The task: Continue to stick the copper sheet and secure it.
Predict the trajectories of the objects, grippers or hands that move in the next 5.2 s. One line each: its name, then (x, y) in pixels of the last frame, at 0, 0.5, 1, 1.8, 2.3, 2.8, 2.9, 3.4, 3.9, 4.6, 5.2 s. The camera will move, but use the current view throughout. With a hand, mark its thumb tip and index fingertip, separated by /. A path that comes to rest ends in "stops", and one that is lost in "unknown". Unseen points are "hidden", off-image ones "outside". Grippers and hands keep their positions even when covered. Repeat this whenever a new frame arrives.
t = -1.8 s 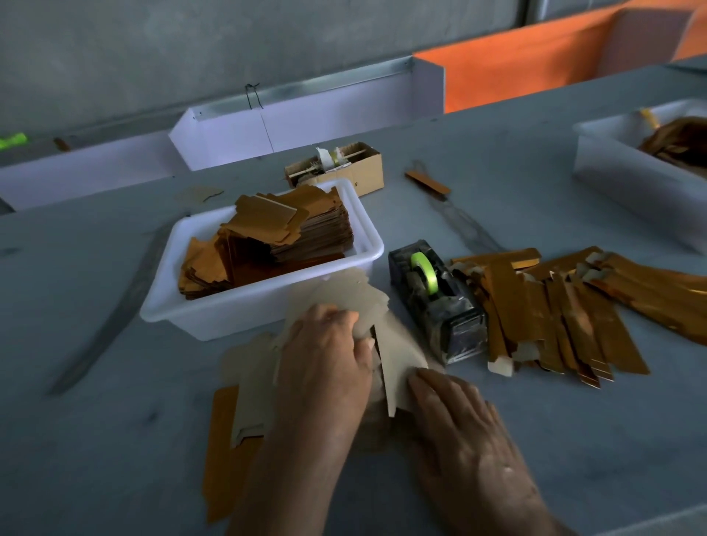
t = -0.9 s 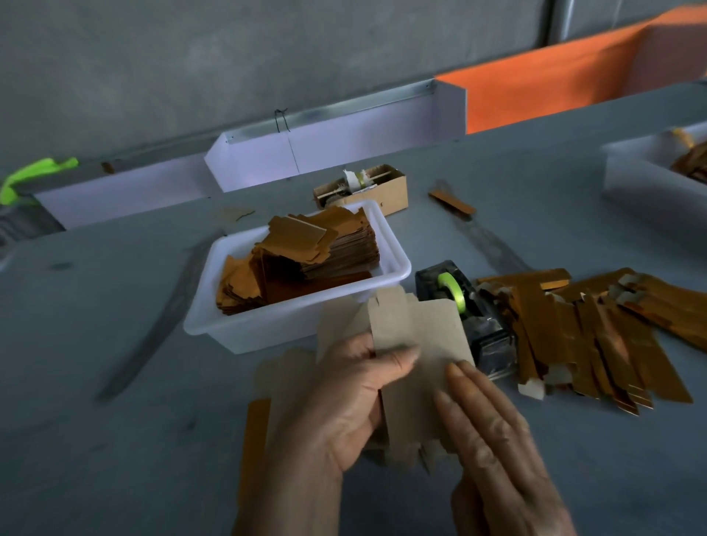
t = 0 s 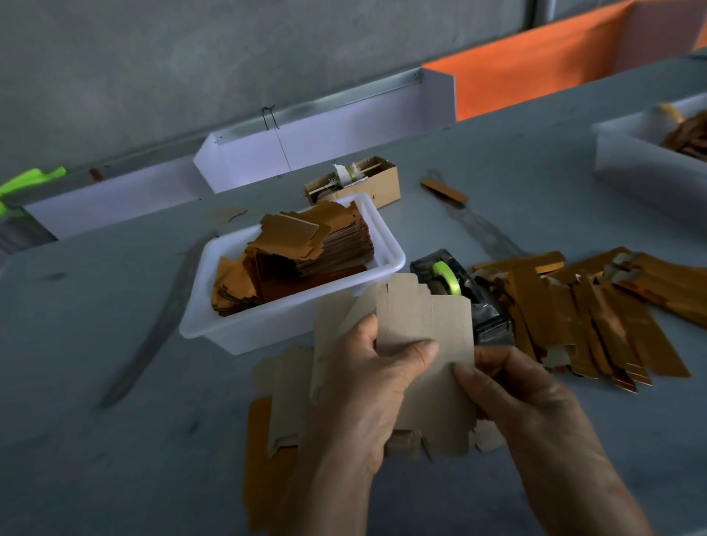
copper foil box blank: (425, 362) (429, 347) (448, 378) (467, 325) (470, 366) (430, 343) (431, 344) (434, 344) (446, 336) (497, 321) (512, 347)
left hand: (438, 343)/(421, 317) (439, 338)/(452, 338) (451, 343)/(460, 332) (456, 388)/(450, 354) (456, 346)/(456, 348) (425, 347)/(427, 343) (426, 348)/(428, 344) (429, 350)/(430, 347) (436, 338)/(438, 334) (487, 323)/(488, 320) (500, 340)/(500, 331)
right hand: (459, 377)/(449, 365) (442, 375)/(442, 352) (460, 353)/(447, 339) (463, 326)/(436, 332) (469, 327)/(449, 324) (492, 301)/(489, 306) (483, 308)/(483, 316) (474, 311)/(472, 319) (492, 327)/(493, 338) (493, 329)/(490, 330) (519, 337)/(508, 329)

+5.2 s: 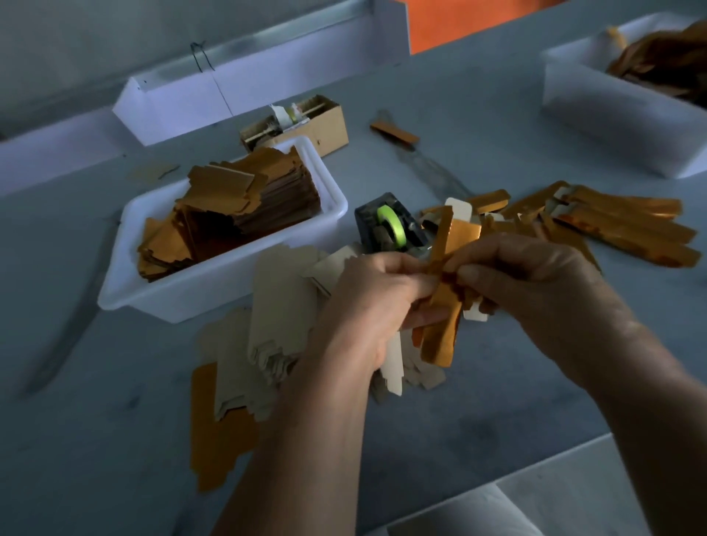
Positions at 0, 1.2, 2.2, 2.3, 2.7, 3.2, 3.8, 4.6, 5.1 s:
copper foil box blank: (447, 285) (440, 290) (468, 255) stops
copper foil box blank: hidden hidden hidden hidden (354, 292) (309, 274) (320, 321) (325, 290) (351, 342)
left hand: (440, 280)/(439, 271) (424, 283)/(439, 287) (381, 285)/(348, 273) (373, 304)/(339, 279) (355, 275)/(341, 297) (288, 256)/(290, 244) (330, 302)/(319, 292) (344, 302)/(347, 310) (350, 306)/(360, 310)
right hand: (455, 274)/(443, 267) (431, 280)/(454, 258) (496, 234)/(508, 200) (466, 269)/(465, 247) (392, 319)/(392, 303) (369, 319)/(375, 302) (347, 327)/(348, 321) (346, 314)/(344, 307) (352, 319)/(345, 325)

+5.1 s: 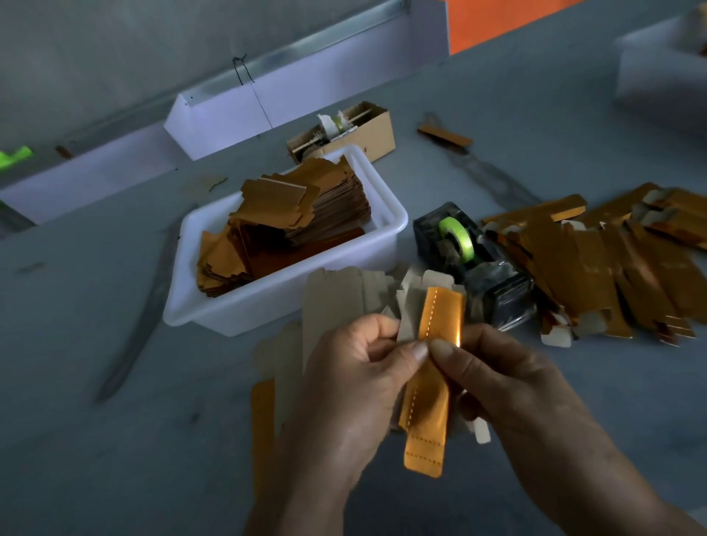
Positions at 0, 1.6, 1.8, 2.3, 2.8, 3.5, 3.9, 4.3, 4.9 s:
copper foil box blank: (433, 374) (458, 329) (449, 322) (451, 330) (457, 315) (507, 287) (507, 282) (495, 335) (499, 334)
left hand: (429, 333)/(438, 336) (450, 323)/(452, 322) (447, 319)/(444, 314) (450, 327)/(449, 322) (454, 312)/(455, 314) (503, 278)/(499, 280) (503, 281)/(500, 280) (494, 323)/(498, 318) (505, 319)/(506, 322)
right hand: (439, 351)/(423, 353) (491, 279)/(474, 292) (516, 245)/(509, 258) (485, 266)/(484, 274) (512, 286)/(514, 296) (511, 288)/(509, 293) (559, 279)/(555, 279) (504, 316)/(479, 259) (491, 314)/(497, 255)

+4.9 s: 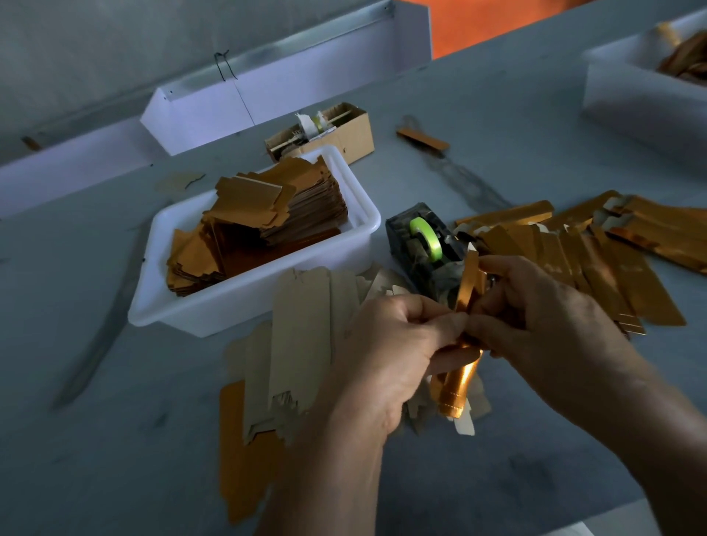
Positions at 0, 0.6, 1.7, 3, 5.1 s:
copper foil box blank: (464, 334) (460, 321) (516, 277) stops
copper foil box blank: hidden hidden hidden (400, 329) (453, 316)
left hand: (469, 320)/(469, 322) (441, 302)/(457, 313) (411, 330)/(375, 303) (415, 326)/(386, 298) unknown
right hand: (456, 314)/(463, 257) (441, 301)/(494, 259) (539, 271)/(542, 246) (421, 355)/(417, 345) (442, 314)/(414, 326)

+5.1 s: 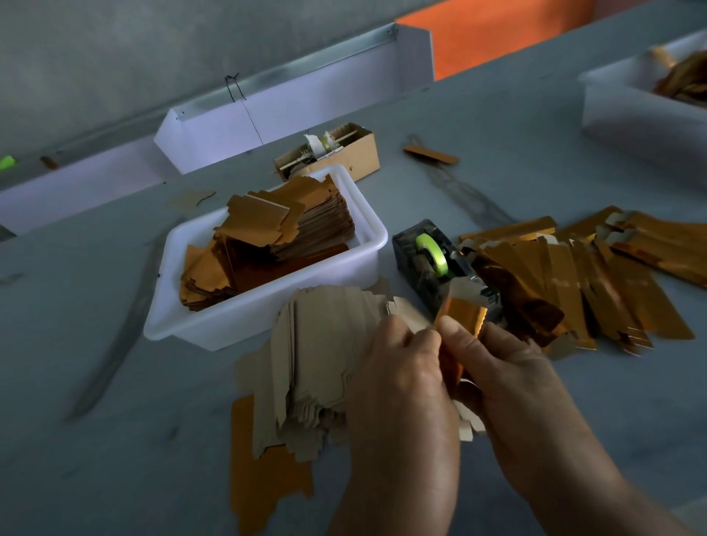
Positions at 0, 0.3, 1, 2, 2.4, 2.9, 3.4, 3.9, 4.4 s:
copper foil box blank: (460, 332) (449, 363) (417, 329) (468, 298) (469, 307) (463, 326) (458, 340) (458, 341) (446, 324)
right hand: (449, 329)/(422, 341) (451, 326)/(422, 332) (461, 287)/(466, 291) (474, 306)/(479, 313) (487, 309)/(489, 315) (492, 322)/(467, 317) (455, 334)/(454, 260) (453, 326)/(464, 272) (437, 325)/(466, 292)

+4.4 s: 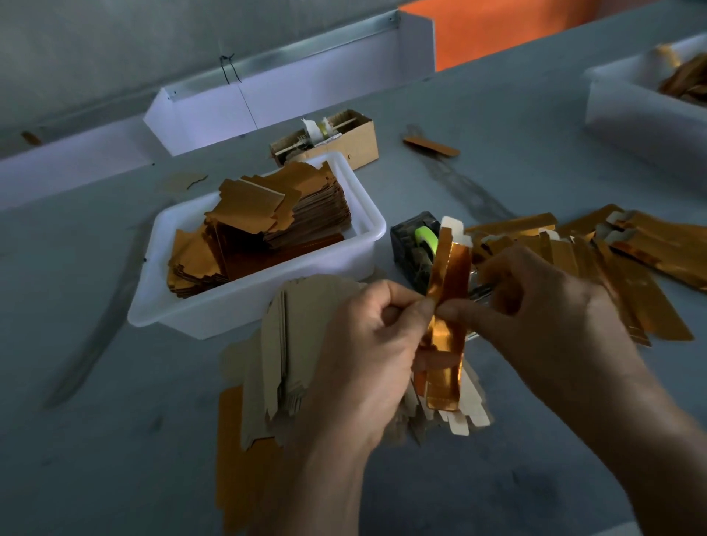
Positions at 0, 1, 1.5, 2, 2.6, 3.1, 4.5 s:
copper foil box blank: (447, 318) (561, 277) stops
copper foil box blank: hidden hidden (367, 314) (371, 333) (386, 334) (401, 344) (440, 350)
left hand: (431, 299)/(441, 307) (406, 328)/(375, 309) (355, 294)/(364, 308) (392, 320)/(366, 292) (392, 324)/(382, 308) (404, 325)/(416, 317) (439, 332)/(433, 329)
right hand: (439, 319)/(469, 286) (539, 271)/(544, 239) (431, 351)/(410, 333) (410, 364)/(390, 361) (398, 350)/(415, 337) (419, 346)/(413, 326) (436, 316)/(426, 340)

